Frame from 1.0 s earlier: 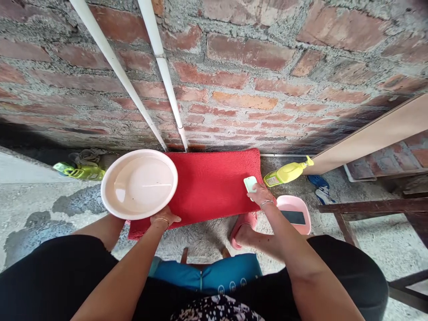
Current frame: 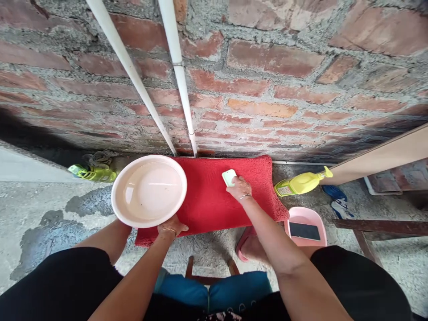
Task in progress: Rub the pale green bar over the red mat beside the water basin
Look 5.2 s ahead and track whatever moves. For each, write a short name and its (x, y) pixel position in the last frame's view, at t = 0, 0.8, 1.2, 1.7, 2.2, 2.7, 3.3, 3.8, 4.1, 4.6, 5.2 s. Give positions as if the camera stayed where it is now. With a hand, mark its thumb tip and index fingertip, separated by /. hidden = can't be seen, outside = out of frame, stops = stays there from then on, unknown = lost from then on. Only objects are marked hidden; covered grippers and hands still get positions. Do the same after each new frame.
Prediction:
pale green bar: (230, 178) (199, 191) (247, 190) (246, 183) (203, 170) (275, 179) (192, 161) (261, 165) (240, 166) (218, 168) (253, 169)
right hand: (228, 189)/(232, 182) (199, 202)/(203, 194) (243, 200)/(248, 194) (241, 191)/(247, 188) (202, 180)/(206, 173) (267, 182)/(274, 180) (192, 172)/(196, 164) (255, 171)/(262, 169) (235, 175)/(241, 172) (217, 179)/(221, 172) (248, 176)/(253, 175)

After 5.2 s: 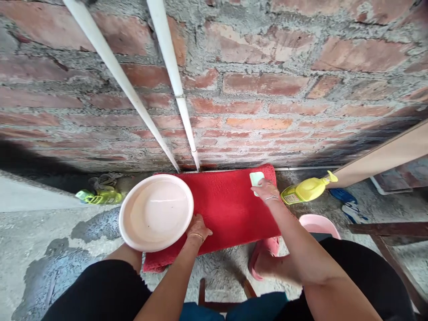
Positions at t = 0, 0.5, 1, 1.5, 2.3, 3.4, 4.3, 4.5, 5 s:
pale green bar: (257, 180) (195, 177) (195, 184) (195, 190) (226, 181) (282, 192) (240, 187) (274, 189) (194, 180)
right hand: (253, 188)/(258, 185) (194, 187)/(199, 179) unknown

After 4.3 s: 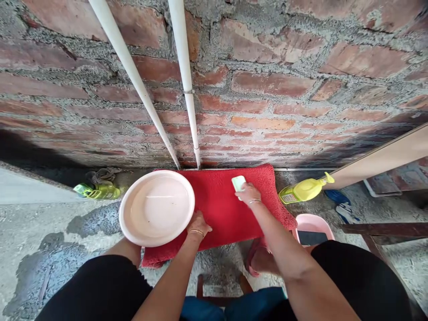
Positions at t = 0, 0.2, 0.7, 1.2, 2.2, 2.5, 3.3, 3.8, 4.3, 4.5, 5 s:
pale green bar: (239, 185) (273, 188) (195, 177) (221, 181) (271, 188) (228, 191) (277, 197) (207, 195) (274, 196) (268, 194) (217, 201)
right hand: (237, 194)/(241, 189) (263, 192)/(270, 190) (196, 188)/(199, 181) unknown

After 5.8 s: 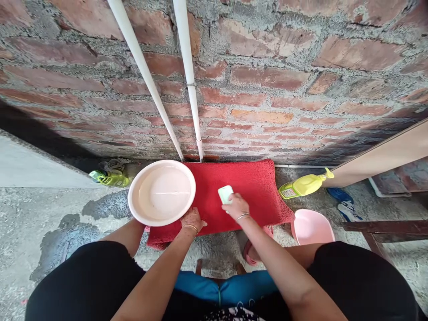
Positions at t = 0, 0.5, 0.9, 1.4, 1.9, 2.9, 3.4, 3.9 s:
pale green bar: (226, 194) (240, 197) (272, 200) (206, 211) (266, 207) (264, 191) (206, 180) (251, 180)
left hand: (205, 224)/(196, 212) (197, 230)/(189, 215) stops
right hand: (225, 206)/(229, 201) (238, 208)/(242, 203) (265, 207)/(270, 206) (209, 225)/(211, 217) (262, 216)/(267, 214) (259, 197)/(265, 196) (203, 190)/(207, 185) (246, 187)/(251, 186)

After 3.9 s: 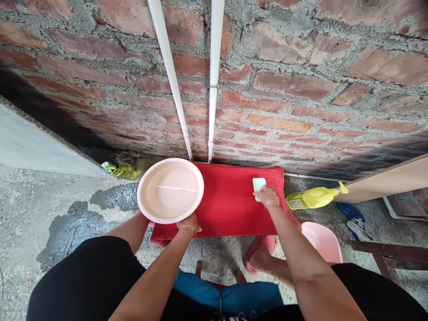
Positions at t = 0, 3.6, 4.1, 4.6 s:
pale green bar: (259, 186) (247, 187) (249, 191) (221, 193)
right hand: (254, 193)/(259, 192) (243, 195)/(247, 192) (243, 198)/(249, 197) (220, 205)/(224, 198)

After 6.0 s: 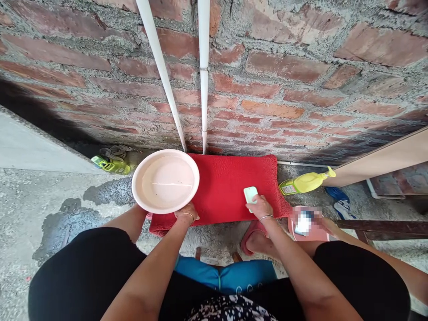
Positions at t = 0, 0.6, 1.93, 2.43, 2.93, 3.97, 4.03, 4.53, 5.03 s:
pale green bar: (251, 195) (258, 200) hidden (265, 192) (262, 179) (203, 181) (207, 181) (266, 182) (202, 173)
right hand: (247, 205)/(252, 201) (253, 211)/(259, 208) unknown

